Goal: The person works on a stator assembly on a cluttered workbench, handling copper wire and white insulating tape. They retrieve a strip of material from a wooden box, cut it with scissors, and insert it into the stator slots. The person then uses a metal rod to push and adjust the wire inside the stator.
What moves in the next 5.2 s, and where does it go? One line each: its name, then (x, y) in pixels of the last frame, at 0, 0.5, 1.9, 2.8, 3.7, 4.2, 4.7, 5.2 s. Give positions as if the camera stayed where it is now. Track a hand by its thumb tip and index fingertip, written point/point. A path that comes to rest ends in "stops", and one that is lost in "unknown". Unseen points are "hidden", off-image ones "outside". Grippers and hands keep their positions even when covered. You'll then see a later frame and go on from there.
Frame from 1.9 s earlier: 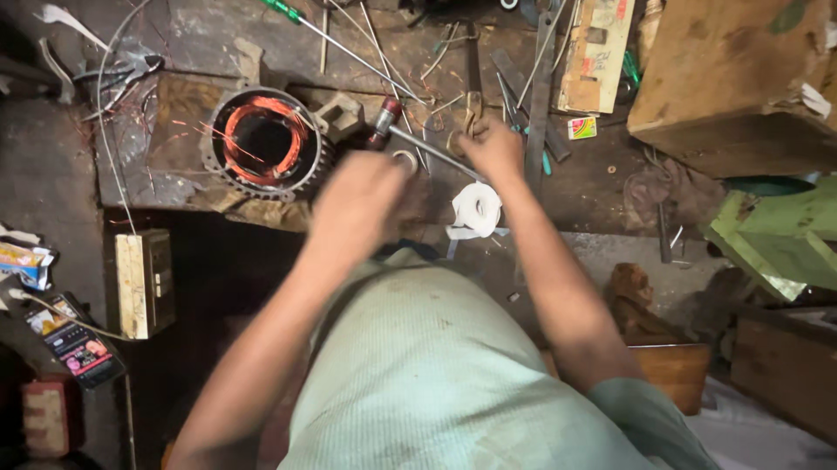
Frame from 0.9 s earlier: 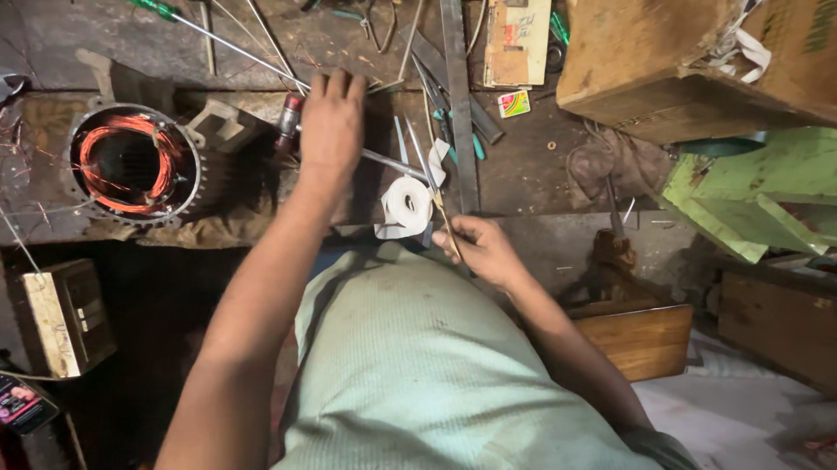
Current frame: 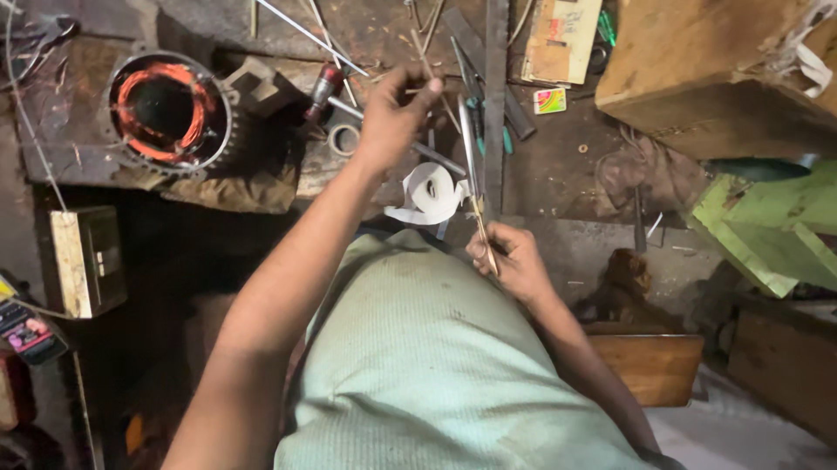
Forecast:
brass-handled scissors: (476, 202) (458, 198) (438, 169) (417, 54) stops
thin cream insulating sleeve: (433, 78) (414, 86) (382, 117) (342, 257) (129, 166) (94, 179) (96, 146) (105, 145)
left hand: (437, 80)/(438, 72) (406, 83)/(402, 78) (398, 104)/(408, 103) (152, 201)/(155, 187) (40, 219)/(52, 204) (28, 224)/(36, 208) (65, 160)/(25, 137) (68, 160)/(30, 133)
right hand: (471, 245)/(473, 249) (458, 242)/(457, 243) (437, 207)/(434, 220) (343, 263)/(342, 253) (61, 186)/(90, 157) (16, 203)/(43, 185) (64, 159)/(51, 145) (40, 159)/(65, 144)

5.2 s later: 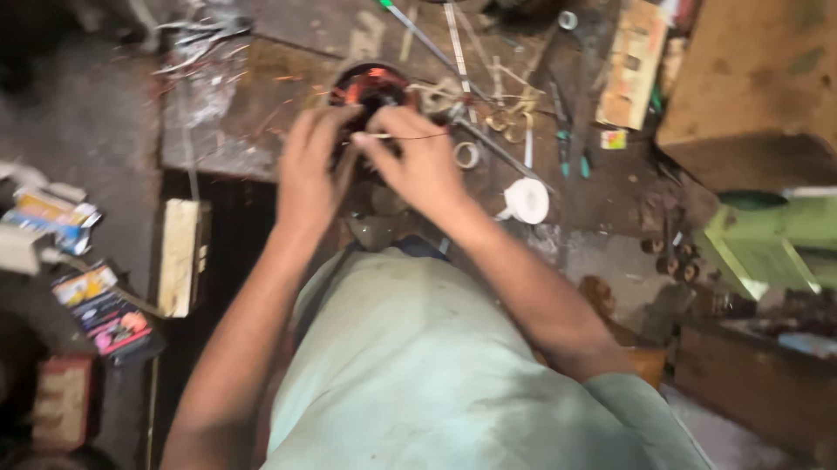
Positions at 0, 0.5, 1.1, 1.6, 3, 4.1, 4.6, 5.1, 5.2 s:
thin cream insulating sleeve: (375, 136) (341, 143) hidden hidden (357, 165) stops
flat dark metal blade: (497, 168) (497, 168) (497, 168) (497, 167) (373, 224) (386, 179) (353, 232) stops
left hand: (356, 145)/(351, 118) (365, 144)/(353, 131) (379, 134)/(363, 126) (392, 145)/(386, 135) (358, 248)/(364, 241) (351, 219)/(364, 212) (355, 272)/(360, 254) stops
right hand: (358, 140)/(374, 130) (502, 163)/(510, 159) (484, 214)/(499, 178) (514, 208)/(515, 190) (395, 221)/(395, 214) (414, 199)/(408, 185) (394, 230)/(398, 224) stops

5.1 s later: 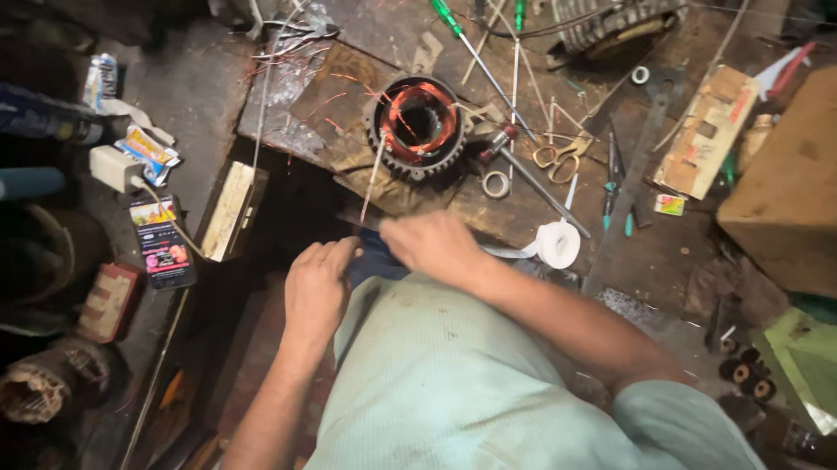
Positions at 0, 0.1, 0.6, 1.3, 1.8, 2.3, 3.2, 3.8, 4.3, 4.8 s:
flat dark metal blade: (362, 227) (363, 227) (368, 229) (361, 235) (380, 191) (378, 188) hidden hidden (363, 229) (359, 228)
left hand: (351, 259)/(356, 245) (348, 258)/(355, 244) (362, 246)/(366, 237) (349, 253)/(352, 241) (337, 250)/(344, 232) (355, 247)/(347, 247) (335, 252)/(337, 237) (343, 249)/(344, 224) (343, 252)/(345, 240) (356, 251)/(360, 231)
right hand: (395, 230)/(404, 229) (393, 229)/(404, 227) (391, 231)/(394, 222) (389, 238)/(387, 228) (387, 224)/(393, 215) (383, 221)/(394, 215) (389, 226)/(395, 218) (392, 218)/(396, 212) stops

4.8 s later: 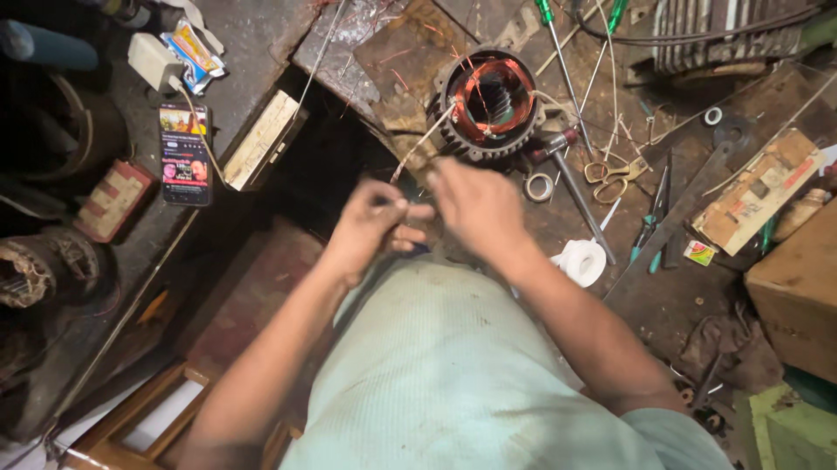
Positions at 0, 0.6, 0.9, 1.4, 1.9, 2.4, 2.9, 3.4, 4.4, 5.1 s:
flat dark metal blade: (395, 196) (390, 194) (401, 189) (396, 187) (395, 198) hidden hidden hidden (440, 150) hidden
left hand: (387, 218)/(396, 199) (372, 218)/(375, 208) (400, 204)/(399, 197) (368, 209)/(374, 197) (375, 212)/(376, 203) (363, 216)/(380, 195) (377, 212)/(379, 206) (375, 213)/(385, 191) (405, 205)/(403, 198) (383, 206)/(384, 201)
right hand: (428, 195)/(434, 188) (416, 198)/(422, 194) (424, 191)/(432, 186) (419, 193)/(426, 188) (414, 205)/(423, 200) (419, 194)/(426, 188) (422, 189)/(429, 184) (427, 189)/(435, 179) (440, 176)/(447, 166) (421, 196)/(428, 190)

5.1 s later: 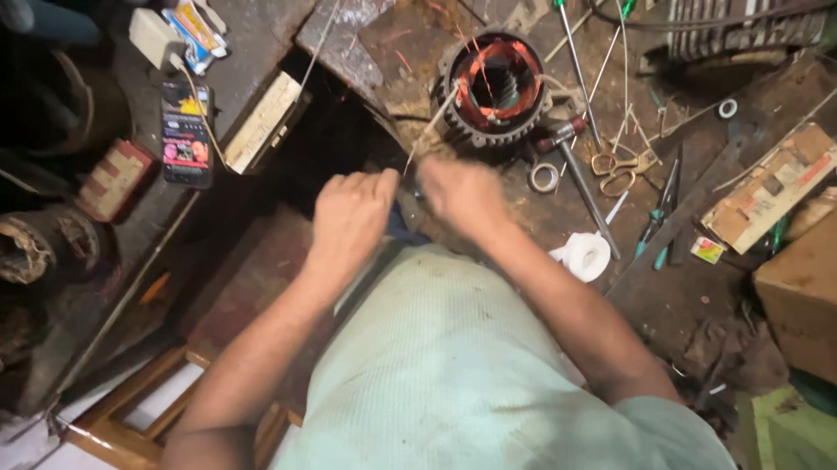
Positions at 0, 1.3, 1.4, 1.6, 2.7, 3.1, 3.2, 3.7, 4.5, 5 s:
stator with copper windings: (494, 89) (494, 89) (494, 89) (494, 89) (513, 89) (524, 93) stops
flat dark metal blade: hidden hidden hidden hidden (479, 145) (553, 199) (560, 190) (554, 195) (447, 233) (518, 186)
left hand: (381, 191)/(382, 186) (318, 162)/(305, 148) (349, 158)/(341, 139) (339, 117)/(384, 99) outside/(554, 45) (431, 120)/(436, 95) (445, 136)/(455, 101) (485, 159)/(497, 151) (441, 233)/(451, 230) (426, 195)/(440, 197)
right hand: (420, 182)/(427, 177) (520, 204)/(520, 176) (530, 197)/(535, 168) (571, 149)/(590, 135) (447, 169)/(481, 153) (537, 196)/(558, 197) (546, 197)/(563, 196) (554, 223)/(561, 212) (474, 232)/(468, 214) (521, 216)/(524, 199)

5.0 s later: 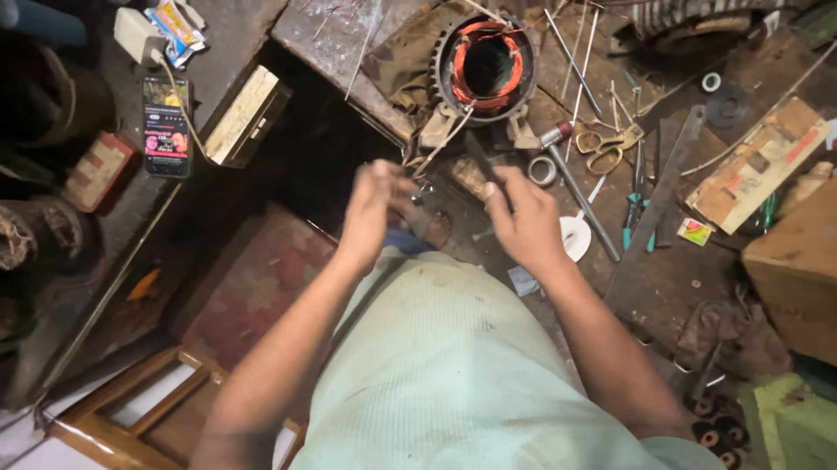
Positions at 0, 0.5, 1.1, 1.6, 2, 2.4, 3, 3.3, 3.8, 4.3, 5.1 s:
flat dark metal blade: (480, 159) (438, 168) (415, 204) (440, 172) (431, 198) (451, 169) (419, 199) (415, 207) (432, 170) (439, 164) (439, 165)
left hand: (387, 171)/(405, 176) (384, 222)/(398, 211) (398, 228)/(401, 217) (387, 224)/(392, 207) (392, 227)/(393, 214) (414, 211)/(410, 203) (388, 225)/(393, 213) (401, 221)/(398, 209) (380, 223)/(388, 204) (394, 225)/(393, 217) (392, 229)/(397, 216)
right hand: (484, 189)/(487, 173) (442, 204)/(441, 188) (443, 213)/(440, 199) (442, 202)/(442, 191) (443, 201)/(444, 188) (450, 197)/(452, 182) (437, 205)/(443, 198) (434, 209)/(437, 201) (436, 200)/(439, 192) (435, 202)/(437, 193) (439, 204)/(445, 197)

